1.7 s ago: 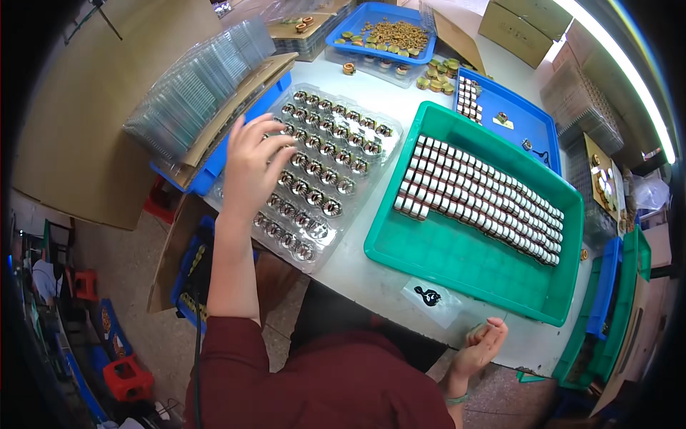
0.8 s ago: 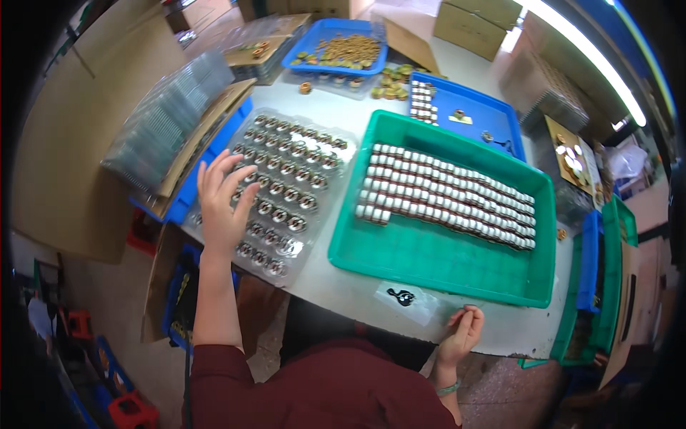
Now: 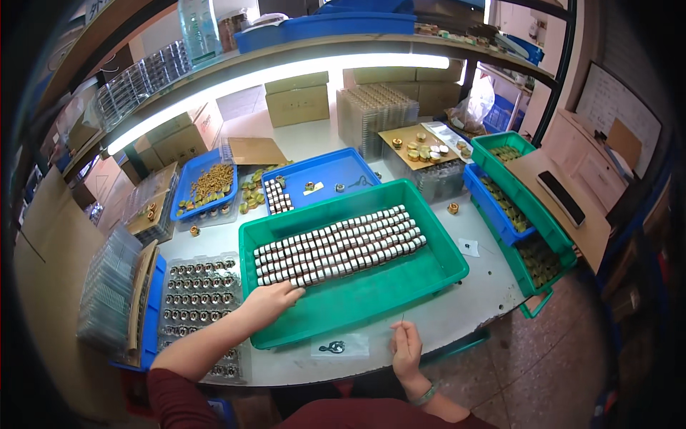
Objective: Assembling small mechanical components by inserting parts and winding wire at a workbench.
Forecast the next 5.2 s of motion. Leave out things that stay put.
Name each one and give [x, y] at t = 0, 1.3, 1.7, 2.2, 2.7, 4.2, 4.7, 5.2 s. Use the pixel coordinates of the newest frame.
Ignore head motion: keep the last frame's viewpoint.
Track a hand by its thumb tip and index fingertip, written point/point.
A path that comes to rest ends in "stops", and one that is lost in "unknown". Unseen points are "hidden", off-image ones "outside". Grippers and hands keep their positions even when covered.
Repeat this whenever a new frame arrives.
thin wire glue applicator: [403, 320] [356, 353] [355, 346] [354, 344] [353, 352] [335, 384] stops
copper-wound toroidal inductor: [293, 285] [313, 372] [322, 373] [322, 373] [315, 364] [308, 374] stops
left hand: [291, 306]/[295, 299] [313, 384]/[307, 370] [323, 381]/[323, 372] [322, 380]/[321, 370] [320, 374]/[312, 362] [309, 385]/[305, 383] [310, 385]/[306, 382] unknown
right hand: [399, 330]/[391, 328] [362, 359]/[364, 352] [363, 349]/[364, 349] [363, 348]/[363, 348] [358, 356]/[362, 353] [338, 386]/[338, 380] [337, 384]/[337, 378] [341, 386]/[345, 383]

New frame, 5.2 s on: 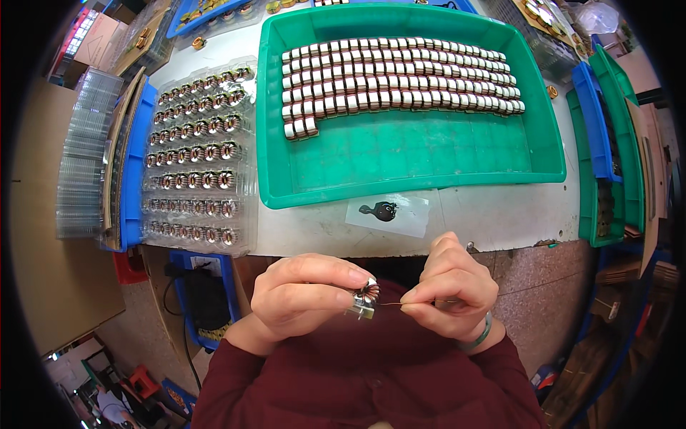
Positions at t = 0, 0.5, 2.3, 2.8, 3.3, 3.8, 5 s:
thin wire glue applicator: [393, 304] [401, 300] [401, 293] [397, 293] [393, 292] [401, 289] [403, 258]
copper-wound toroidal inductor: [364, 295] [365, 294] [364, 287] [366, 287] [367, 288] [363, 287] [356, 276]

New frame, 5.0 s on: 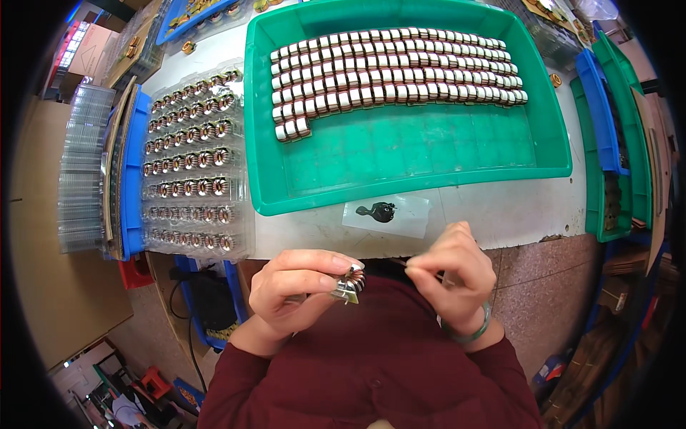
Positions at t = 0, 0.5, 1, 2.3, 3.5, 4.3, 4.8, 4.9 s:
thin wire glue applicator: [400, 263] [389, 294] [387, 294] [398, 298] [421, 258] [447, 268] [442, 257] [441, 255]
copper-wound toroidal inductor: [349, 284] [355, 295] [354, 295] [353, 296] [349, 299] [366, 287] [366, 275] [366, 275]
left hand: [345, 291]/[332, 284] [350, 299]/[339, 298] [348, 301]/[337, 298] [344, 300]/[333, 308] [345, 305]/[327, 289] [358, 298]/[349, 267] [357, 294]/[355, 257] [357, 291]/[355, 255]
right hand: [405, 265]/[412, 263] [395, 296]/[403, 297] [394, 297]/[401, 297] [403, 297]/[408, 292] [416, 261]/[395, 250] [372, 294]/[379, 272] [377, 282]/[381, 270] [377, 278]/[380, 270]

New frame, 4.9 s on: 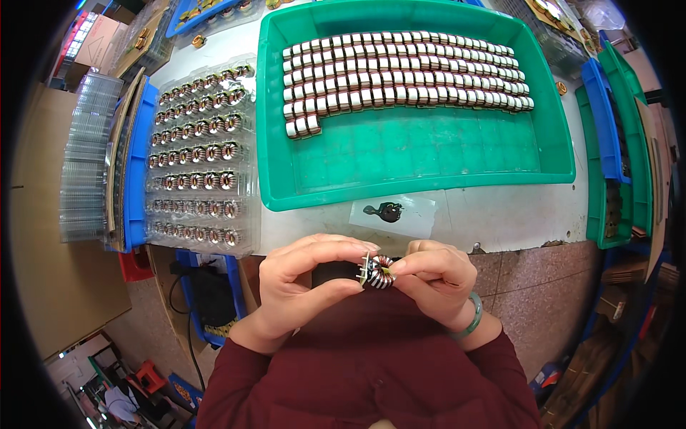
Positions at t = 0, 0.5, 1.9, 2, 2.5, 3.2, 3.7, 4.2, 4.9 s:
thin wire glue applicator: [449, 255] [445, 245] [396, 266] [403, 263] [399, 243] [404, 240] [451, 230] [461, 230] [414, 225]
copper-wound toroidal inductor: [377, 271] [386, 280] [242, 223] [185, 209] [137, 198] [151, 189] [145, 179] stops
copper-wound toroidal inductor: [301, 127] [301, 127] [301, 127] [301, 127] [301, 127] [301, 127] [301, 127] [307, 166] [321, 238]
left hand: [364, 289]/[364, 253] [368, 292]/[372, 269] [262, 209]/[258, 210] [205, 199]/[201, 200] [146, 190]/[144, 187] [160, 175]/[163, 173] [243, 151]/[241, 138] [322, 128]/[321, 124] [319, 250]/[313, 219]
right hand: [384, 277]/[388, 268] [395, 287]/[395, 260] [393, 273]/[405, 261] [403, 262]/[414, 251] [407, 248]/[412, 243] [412, 246]/[414, 240] [431, 235]/[414, 235] [448, 237]/[427, 232] [430, 226]/[422, 219]

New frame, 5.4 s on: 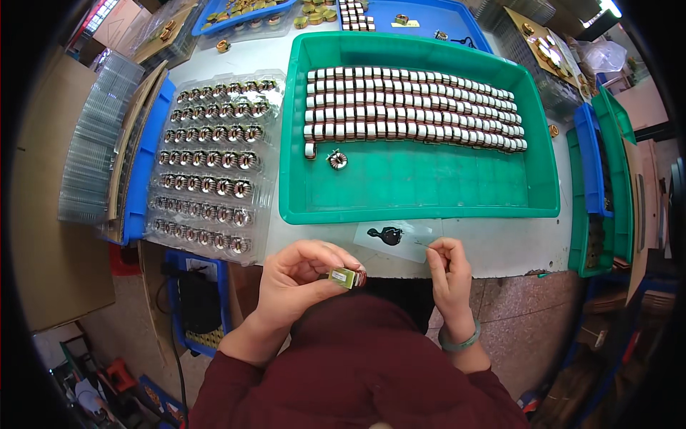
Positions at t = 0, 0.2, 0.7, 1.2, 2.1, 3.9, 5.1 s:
thin wire glue applicator: [421, 245] [417, 249] [411, 239] [408, 240] [406, 296] hidden [404, 258]
copper-wound toroidal inductor: [347, 278] [350, 282] [357, 271] [358, 272] [367, 291] hidden [363, 284]
left hand: [343, 292]/[334, 265] [345, 294]/[334, 270] [352, 278]/[356, 266] [351, 280]/[355, 268] [361, 298]/[357, 283] unknown
right hand: [429, 254]/[429, 249] [425, 254]/[427, 250] [420, 249]/[421, 244] [415, 247]/[417, 242] [407, 300]/[417, 292] unknown

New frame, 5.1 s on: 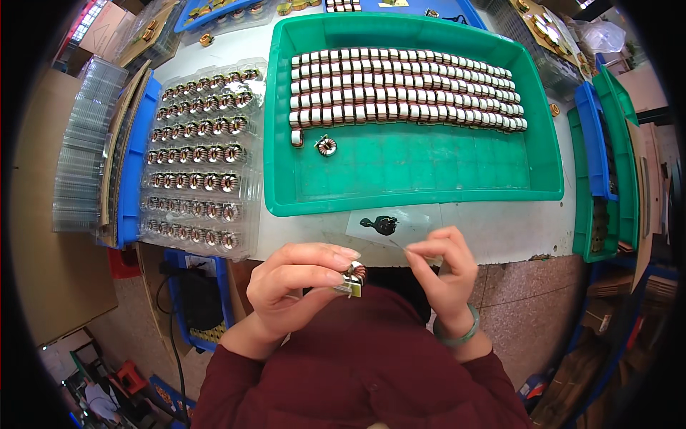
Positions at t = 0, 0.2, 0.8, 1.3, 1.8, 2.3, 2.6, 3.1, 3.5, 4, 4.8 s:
thin wire glue applicator: [400, 247] [401, 289] [399, 281] [397, 275] [396, 241] [393, 301] [392, 300] [391, 300] [399, 308] [434, 258] [434, 263]
copper-wound toroidal inductor: [353, 279] [362, 288] [361, 289] [360, 290] [362, 294] [364, 297] [365, 297] [365, 296] [359, 292] [362, 295] [368, 303]
left hand: [346, 290]/[339, 279] [355, 298]/[352, 292] unknown
right hand: [404, 260]/[409, 252] [402, 287]/[411, 278] unknown

